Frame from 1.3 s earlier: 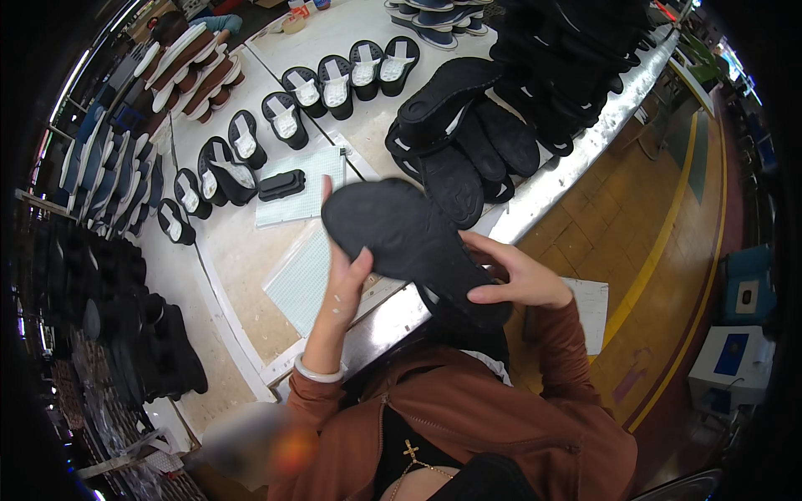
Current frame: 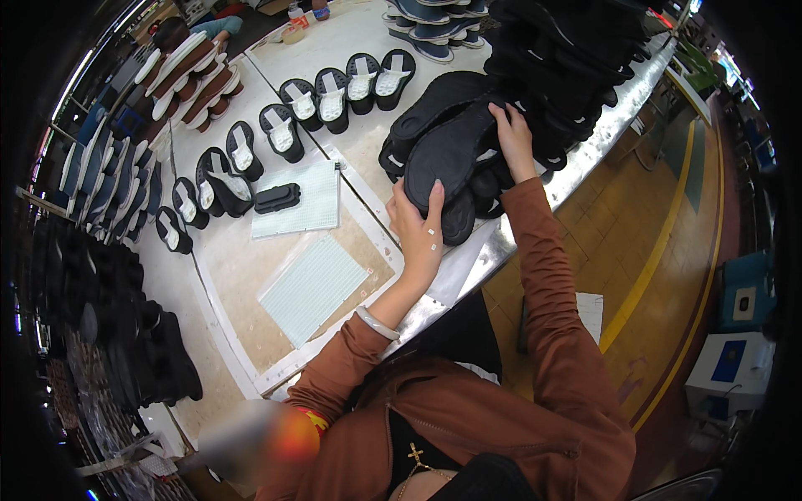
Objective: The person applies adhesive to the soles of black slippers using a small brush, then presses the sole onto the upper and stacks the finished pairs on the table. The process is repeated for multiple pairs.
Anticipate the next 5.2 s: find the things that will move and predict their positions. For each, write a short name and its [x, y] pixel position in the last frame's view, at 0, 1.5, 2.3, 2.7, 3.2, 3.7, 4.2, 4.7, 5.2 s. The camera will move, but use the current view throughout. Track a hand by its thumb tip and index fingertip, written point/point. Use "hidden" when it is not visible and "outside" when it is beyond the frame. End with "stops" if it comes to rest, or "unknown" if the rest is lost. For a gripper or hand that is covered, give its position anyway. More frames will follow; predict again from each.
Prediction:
nested pair of black soles: [454, 150] [455, 148] [424, 158] stops
black wedge sole with white interior: hidden hidden [91, 329] [91, 329] [93, 334] [101, 341] [205, 332] [205, 346] [196, 323]
black wedge sole with white interior: hidden hidden [98, 340] [98, 340] [103, 339] [111, 344] [216, 333] [228, 339] [228, 339]
left hand: [440, 186]/[406, 176] [442, 191]/[432, 180] outside unknown
right hand: [492, 105]/[506, 104] [511, 139]/[508, 125] [283, 269]/[271, 238] [119, 333]/[92, 290] [113, 336]/[86, 306] [124, 334]/[98, 319] [254, 335]/[216, 319] [250, 381]/[208, 328] [237, 340]/[218, 292]

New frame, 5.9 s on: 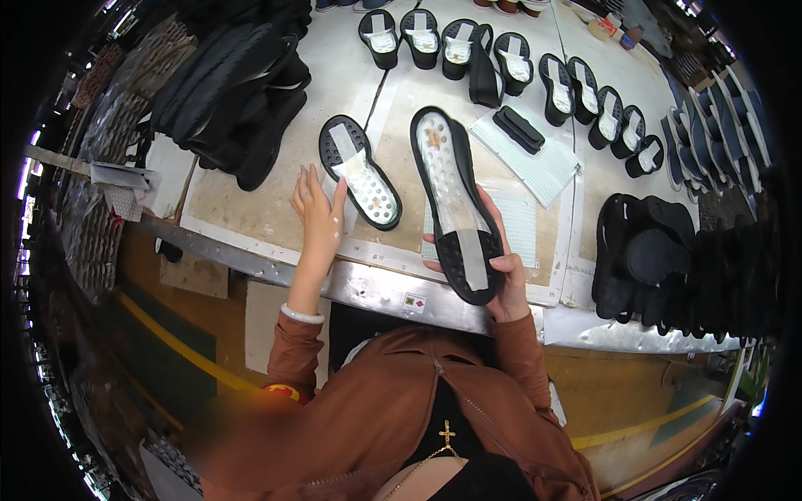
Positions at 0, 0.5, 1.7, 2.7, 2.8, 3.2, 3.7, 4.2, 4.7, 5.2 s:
black wedge sole with white interior: [455, 203] [398, 282] [371, 179] [387, 187] [397, 177] [476, 163] [486, 182] [472, 186] [489, 176] [492, 174]
black wedge sole with white interior: [360, 173] [360, 173] [360, 173] [355, 199] [350, 177] [382, 157] [409, 164] [412, 175] [412, 170] [416, 164]
left hand: [345, 184]/[315, 166] [339, 301]/[381, 261] [373, 208]/[371, 179] [332, 198]/[332, 171] [334, 198]/[332, 167] [411, 228]/[357, 121] [434, 219]/[388, 97] [438, 222]/[394, 115] [434, 230]/[386, 94] [437, 234]/[386, 96]
right hand: [503, 265]/[474, 187] [435, 229]/[388, 241] [422, 225]/[411, 203] [391, 199]/[411, 163] [397, 204]/[424, 157] [483, 175]/[511, 126] [503, 181]/[522, 113] [482, 179]/[499, 125] [511, 193]/[540, 127] [501, 200]/[532, 130]

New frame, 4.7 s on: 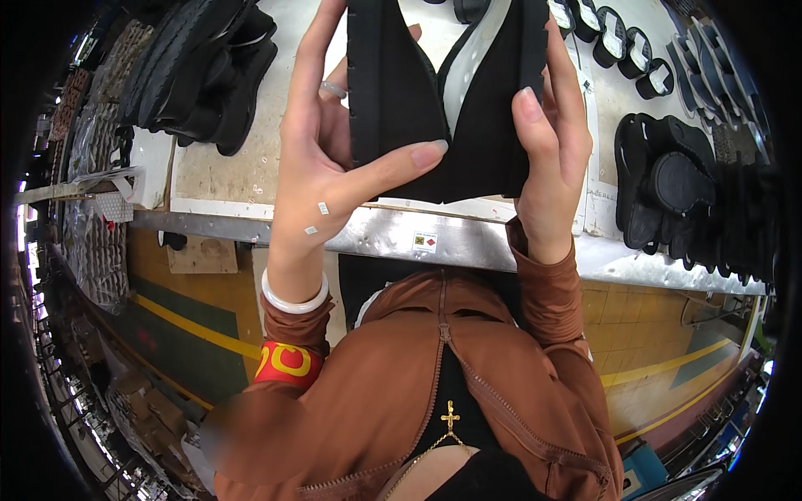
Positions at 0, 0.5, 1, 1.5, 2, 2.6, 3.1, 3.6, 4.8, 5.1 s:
black wedge sole with white interior: [491, 75] [493, 72] [465, 91] [391, 98] [369, 106] [375, 105] [372, 106] [374, 105] [382, 98] [383, 98]
black wedge sole with white interior: [391, 78] [395, 69] [415, 79] [336, 105] [319, 110] [319, 110] [319, 110] [319, 110] [326, 108] [327, 107]
left hand: [431, 148]/[346, 3] [436, 153]/[349, 7] [442, 166]/[390, 63] [316, 123]/[335, 113] [285, 135]/[281, 119] unknown
right hand: [521, 96]/[543, 24] [510, 104]/[534, 26] [459, 133]/[483, 73] [399, 102]/[404, 92] [392, 114]/[391, 105] [400, 112]/[401, 99] [398, 114]/[399, 103] [397, 115]/[398, 105] [411, 108]/[407, 100] [412, 108]/[408, 100]

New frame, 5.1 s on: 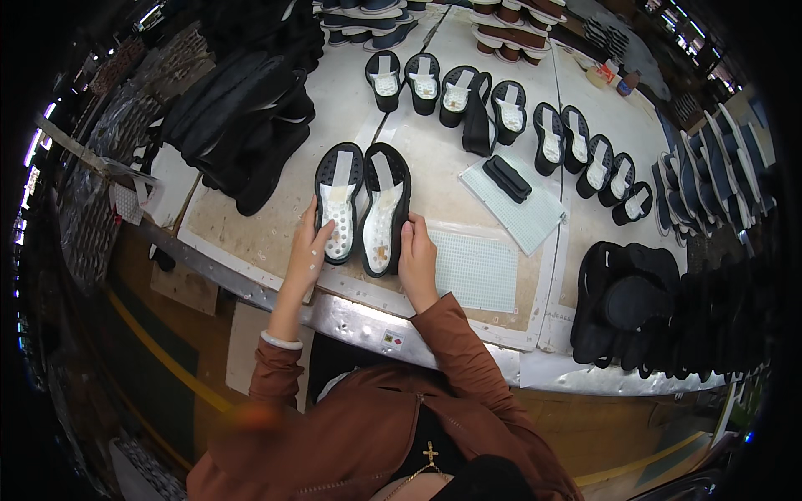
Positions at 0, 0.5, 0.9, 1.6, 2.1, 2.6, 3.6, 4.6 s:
black wedge sole with white interior: [386, 208] [386, 208] [386, 209] [384, 210] [385, 209] [372, 220] [513, 206] [513, 209]
black wedge sole with white interior: [338, 203] [333, 201] [333, 201] [333, 201] [333, 201] [333, 201] [446, 171] [458, 185]
left hand: [330, 222]/[318, 197] [389, 188]/[372, 159] [396, 186]/[380, 159] [390, 174]/[379, 149] [393, 179]/[394, 156] [302, 222]/[299, 205] [454, 260]/[419, 132] [475, 273]/[450, 140]
right hand: [407, 223]/[406, 214] [407, 223]/[406, 214] [406, 224]/[405, 217] [403, 224]/[404, 216] [390, 228]/[401, 214] [385, 228]/[393, 206] [509, 231]/[534, 187] [517, 216]/[536, 176]

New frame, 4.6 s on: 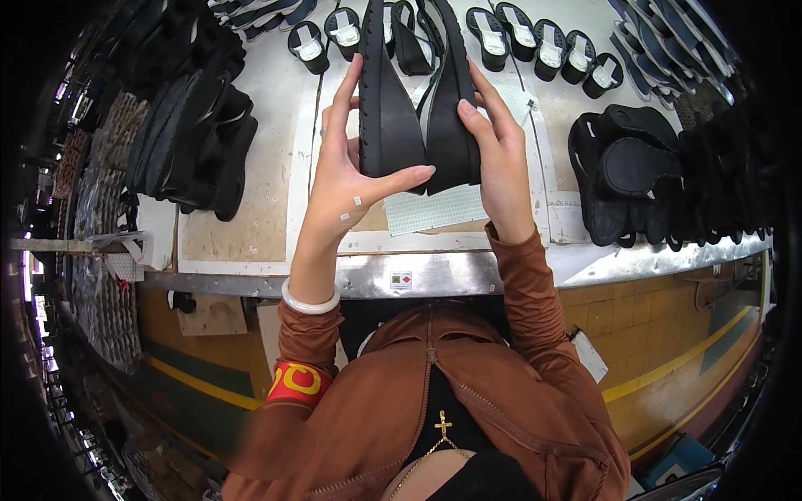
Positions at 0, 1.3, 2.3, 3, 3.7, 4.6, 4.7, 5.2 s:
black wedge sole with white interior: [451, 98] [437, 87] [326, 155] [332, 154] stops
black wedge sole with white interior: [387, 98] [371, 90] [261, 186] [328, 181] [395, 177] stops
left hand: [437, 175]/[361, 61] [425, 178]/[338, 53] [236, 222]/[254, 193] [272, 229]/[316, 196] [346, 206]/[389, 186] unknown
right hand: [460, 104]/[468, 62] [448, 103]/[462, 44] [350, 149]/[345, 134] [479, 155]/[478, 142] [554, 124]/[541, 121] [482, 159]/[482, 150] [485, 155]/[484, 148] [487, 154]/[489, 149]

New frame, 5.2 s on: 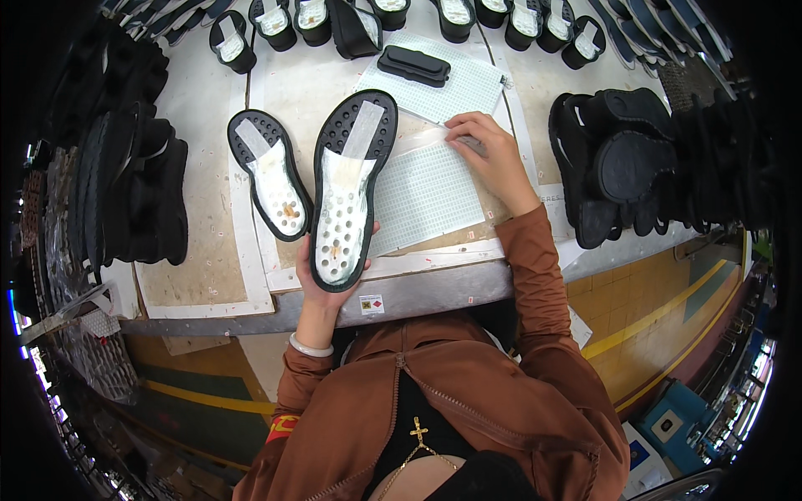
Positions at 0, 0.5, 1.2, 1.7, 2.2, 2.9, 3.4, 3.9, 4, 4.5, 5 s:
left hand: [291, 236]/[337, 203] [291, 238]/[337, 203] [292, 238]/[340, 205] [291, 237]/[340, 205] [295, 234]/[341, 203] [295, 234]/[341, 203] [296, 236]/[343, 203] [298, 235]/[345, 201] [301, 233]/[347, 201] [303, 231]/[346, 199] [304, 223]/[346, 196]

